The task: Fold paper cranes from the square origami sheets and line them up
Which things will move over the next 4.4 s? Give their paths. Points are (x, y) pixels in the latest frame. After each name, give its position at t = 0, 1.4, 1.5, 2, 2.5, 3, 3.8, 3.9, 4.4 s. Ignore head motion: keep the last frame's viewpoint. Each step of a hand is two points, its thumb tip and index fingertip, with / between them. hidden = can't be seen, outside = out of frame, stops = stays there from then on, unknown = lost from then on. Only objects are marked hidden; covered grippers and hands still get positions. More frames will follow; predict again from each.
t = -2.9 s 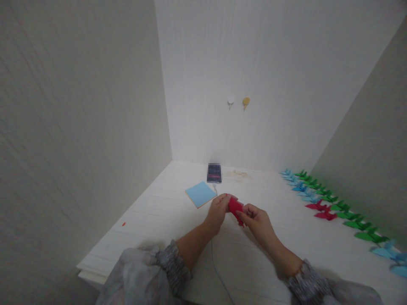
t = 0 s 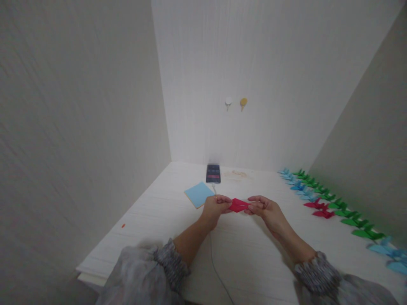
red origami paper: (238, 205) (237, 213) (237, 214) (237, 213) (237, 211) (237, 209) (234, 217) stops
left hand: (233, 204)/(231, 201) (237, 213)/(235, 209) (237, 214)/(236, 210) (237, 214)/(236, 209) (239, 215)/(237, 207) (239, 214)/(237, 206) (232, 219)/(236, 220) stops
right hand: (248, 206)/(249, 200) (240, 220)/(237, 215) (240, 220)/(237, 216) (241, 221)/(239, 218) (241, 215)/(241, 217) (241, 213)/(240, 213) (237, 219)/(237, 223) stops

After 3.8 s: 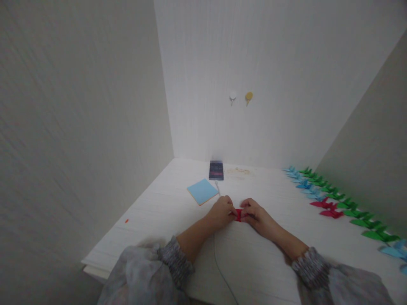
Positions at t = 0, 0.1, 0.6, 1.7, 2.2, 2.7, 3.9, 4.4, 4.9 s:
left hand: (236, 216)/(240, 218) (235, 217)/(241, 219) (236, 219)/(241, 218) (234, 215)/(234, 216) (236, 216)/(234, 219) (234, 216)/(233, 217) (236, 222)/(243, 223) (237, 221)/(242, 224) (232, 222)/(238, 227)

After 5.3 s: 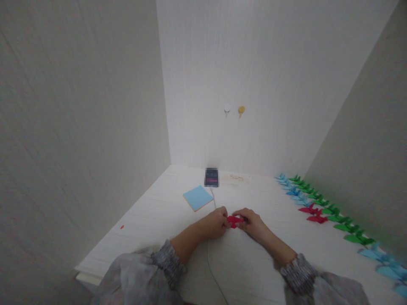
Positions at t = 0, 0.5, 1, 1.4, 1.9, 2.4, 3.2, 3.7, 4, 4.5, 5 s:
left hand: (225, 227)/(231, 232) (229, 221)/(227, 223) (230, 222)/(234, 223) (229, 223)/(233, 223) (227, 224)/(230, 226) (228, 224)/(229, 224) (230, 227)/(230, 221) (232, 227)/(230, 227) (233, 227)/(231, 226) (228, 230)/(230, 229) (234, 228)/(232, 226)
right hand: (238, 223)/(234, 218) (234, 226)/(239, 237) (234, 228)/(231, 226) (232, 224)/(233, 229) (235, 221)/(234, 226) (234, 223)/(235, 227) (236, 223)/(236, 227) (237, 222)/(235, 221) stops

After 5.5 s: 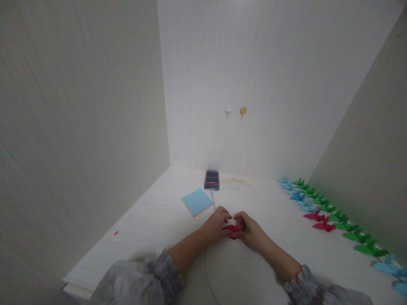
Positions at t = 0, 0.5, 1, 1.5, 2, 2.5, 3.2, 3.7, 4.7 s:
left hand: (236, 238)/(234, 219) (232, 228)/(231, 225) (230, 236)/(233, 236) (230, 233)/(232, 227) (230, 233)/(229, 224) (231, 237)/(233, 233) (232, 238)/(233, 231) (235, 238)/(233, 231) (231, 238)/(231, 230)
right hand: (233, 231)/(235, 222) (237, 229)/(235, 230) (237, 231)/(235, 238) (236, 238)/(232, 241) (236, 233)/(235, 238) (236, 230)/(235, 235) (235, 230)/(236, 233) stops

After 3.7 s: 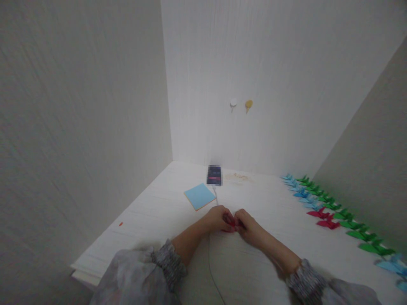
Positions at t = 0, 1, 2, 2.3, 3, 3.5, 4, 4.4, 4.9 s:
left hand: (237, 233)/(235, 226) (233, 232)/(234, 225) (231, 224)/(235, 223) (230, 223)/(233, 224) (234, 228)/(238, 228) stops
right hand: (241, 228)/(238, 227) (240, 226)/(239, 226) (242, 229)/(235, 229) (239, 234)/(236, 240) (239, 230)/(237, 229) (242, 221)/(240, 224) (244, 222)/(241, 224) (242, 220)/(240, 223) (242, 219)/(239, 222)

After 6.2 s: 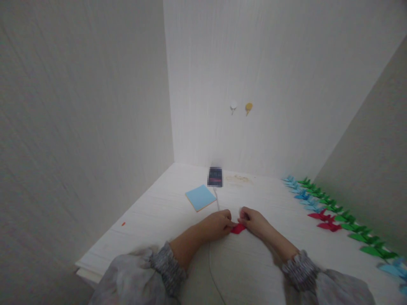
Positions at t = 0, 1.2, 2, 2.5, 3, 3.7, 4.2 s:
red origami paper: (238, 228) (233, 230) (234, 228) (236, 227) (238, 227) (238, 226) (241, 212)
left hand: (233, 230)/(238, 231) (233, 231)/(236, 233) (236, 232)/(234, 229) (235, 231)/(234, 230) (234, 232)/(235, 233) (238, 233)/(235, 224) (237, 215)/(237, 213)
right hand: (240, 221)/(242, 222) (237, 226)/(237, 230) (238, 227)/(239, 227) (240, 227)/(239, 225) (246, 229)/(240, 226) (239, 230)/(238, 228) (244, 214)/(247, 208)

